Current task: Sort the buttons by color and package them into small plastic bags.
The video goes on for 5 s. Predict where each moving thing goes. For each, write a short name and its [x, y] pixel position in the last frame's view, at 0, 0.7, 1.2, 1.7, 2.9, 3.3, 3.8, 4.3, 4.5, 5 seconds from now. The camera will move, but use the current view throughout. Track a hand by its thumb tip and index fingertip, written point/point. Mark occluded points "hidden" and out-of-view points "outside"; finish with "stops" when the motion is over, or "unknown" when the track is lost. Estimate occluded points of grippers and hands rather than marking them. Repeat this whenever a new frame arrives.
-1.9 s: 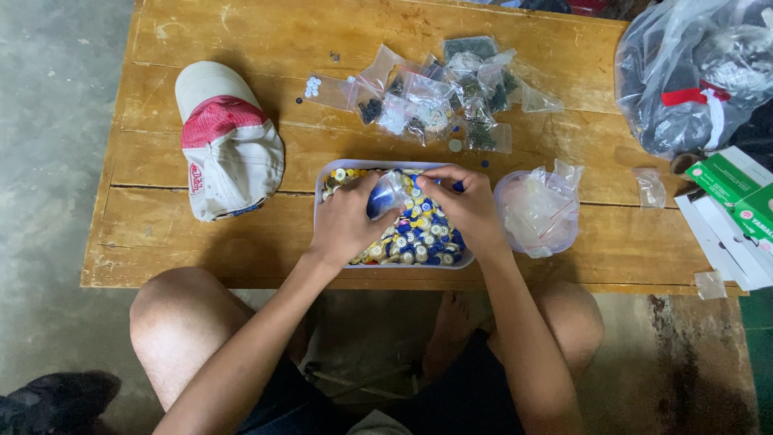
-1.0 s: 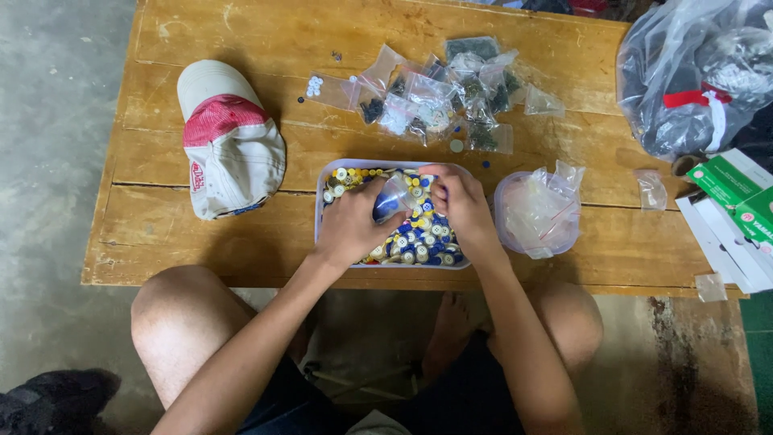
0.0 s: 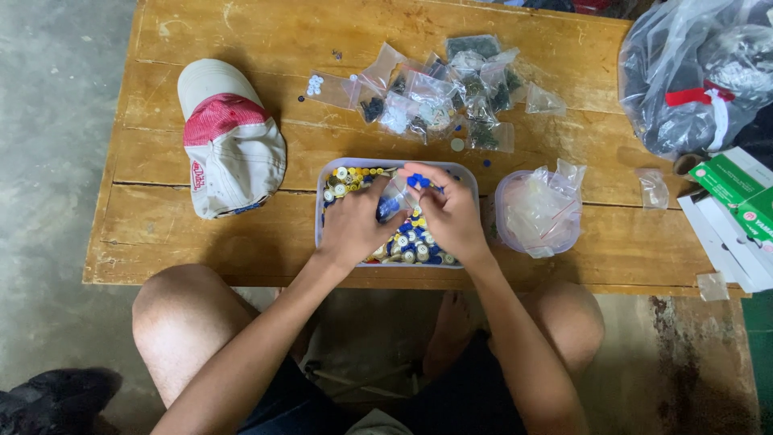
small clear zip bag of blue buttons: [394, 201] [398, 196] [404, 204] [375, 171] [363, 171] [369, 171] [372, 173] [373, 173] [376, 175] [380, 177]
left hand: [403, 215]/[389, 190] [407, 210]/[395, 182] [418, 218]/[409, 188] [399, 180]/[389, 170] [385, 167]/[382, 169] [392, 172]/[383, 177] [395, 176]/[381, 185] [395, 179]/[381, 184] [398, 183]/[384, 186] [400, 191]/[392, 180]
right hand: [421, 196]/[405, 162] [424, 198]/[402, 154] [422, 207]/[404, 146] [432, 202]/[423, 194] [422, 198]/[423, 191] [428, 198]/[425, 189] [427, 211]/[427, 201] [418, 212]/[421, 207] [416, 203]/[422, 200] [410, 202]/[411, 193]

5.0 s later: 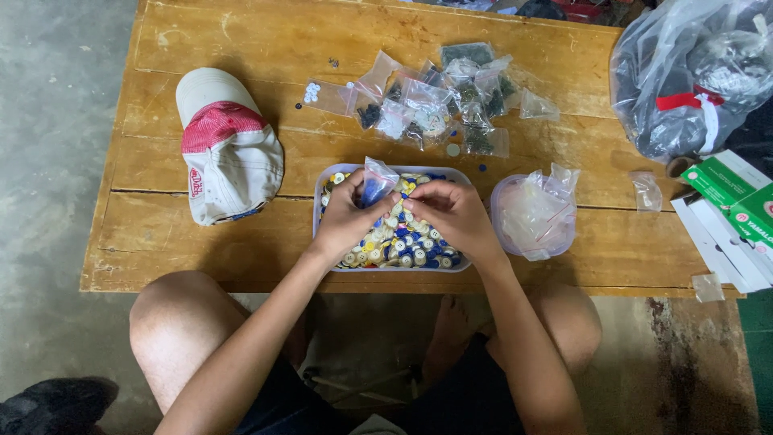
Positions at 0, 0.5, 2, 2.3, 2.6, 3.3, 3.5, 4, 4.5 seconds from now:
small clear zip bag of blue buttons: [377, 182] [378, 183] [345, 166] [334, 169] [359, 172] [367, 187] stops
left hand: [397, 196]/[389, 185] [403, 196]/[392, 187] [365, 173]/[356, 155] [356, 190]/[337, 160] [380, 187]/[370, 172] [383, 185]/[383, 184] [383, 192]/[381, 193] [396, 204]/[388, 195] [397, 195]/[391, 191]
right hand: [407, 207]/[408, 198] [409, 206]/[410, 194] [440, 199]/[440, 192] [447, 224]/[446, 201] [418, 201]/[409, 190] [408, 206]/[405, 190] [401, 209]/[402, 196] [403, 204]/[402, 193] [406, 196]/[406, 181]

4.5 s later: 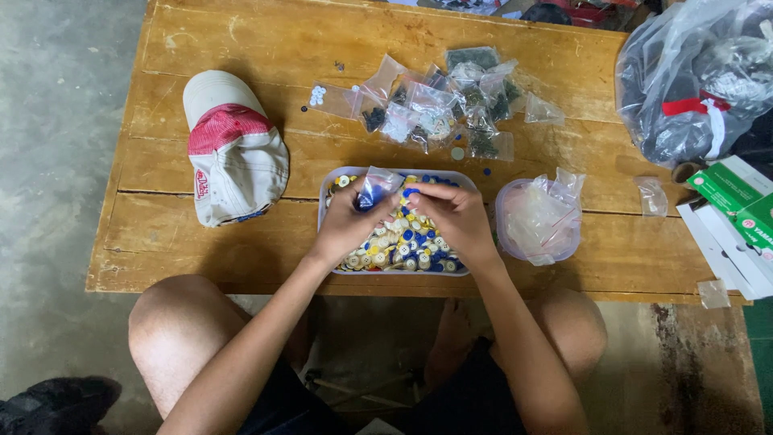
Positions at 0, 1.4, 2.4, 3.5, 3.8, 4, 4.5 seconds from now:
small clear zip bag of blue buttons: [377, 190] [371, 185] [365, 186] [366, 187] [362, 183] [360, 188] [370, 202]
small bunch of blue buttons: [409, 192] hidden [407, 253] [402, 255] [401, 255] [409, 252] hidden
left hand: [402, 198]/[395, 194] [384, 182]/[386, 188] [382, 179]/[379, 187] [381, 177]/[378, 180] [386, 189]/[377, 186] [387, 201]/[371, 190] [367, 242]/[364, 197]
right hand: [410, 199]/[410, 184] [452, 208]/[446, 206] [388, 257]/[385, 253] [390, 264]/[386, 240] [393, 263]/[388, 253] [394, 252]/[388, 238] [389, 247]/[386, 237]

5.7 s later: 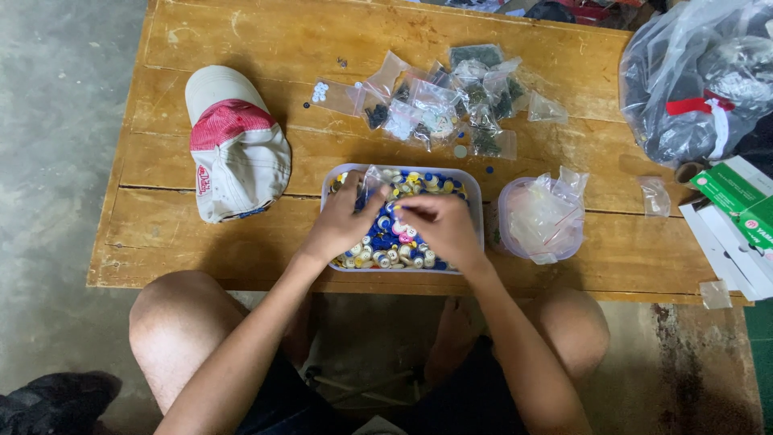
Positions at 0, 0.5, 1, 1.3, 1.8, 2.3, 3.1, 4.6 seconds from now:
small clear zip bag of blue buttons: [370, 190] [378, 187] [370, 177] [370, 176] [370, 175] [373, 184] [392, 202] [416, 194]
left hand: [382, 180]/[371, 184] [393, 186]/[390, 187] [376, 177]/[373, 179] [375, 176]/[374, 177] [377, 175]/[374, 178] [360, 164]/[381, 185] [412, 210]/[411, 176] [416, 225]/[416, 208]
right hand: [400, 214]/[394, 205] [407, 214]/[404, 201] [380, 231]/[374, 222] [378, 233]/[373, 222] [373, 229]/[372, 221] [406, 207]/[400, 198] [423, 195]/[415, 182] [437, 182]/[437, 181]

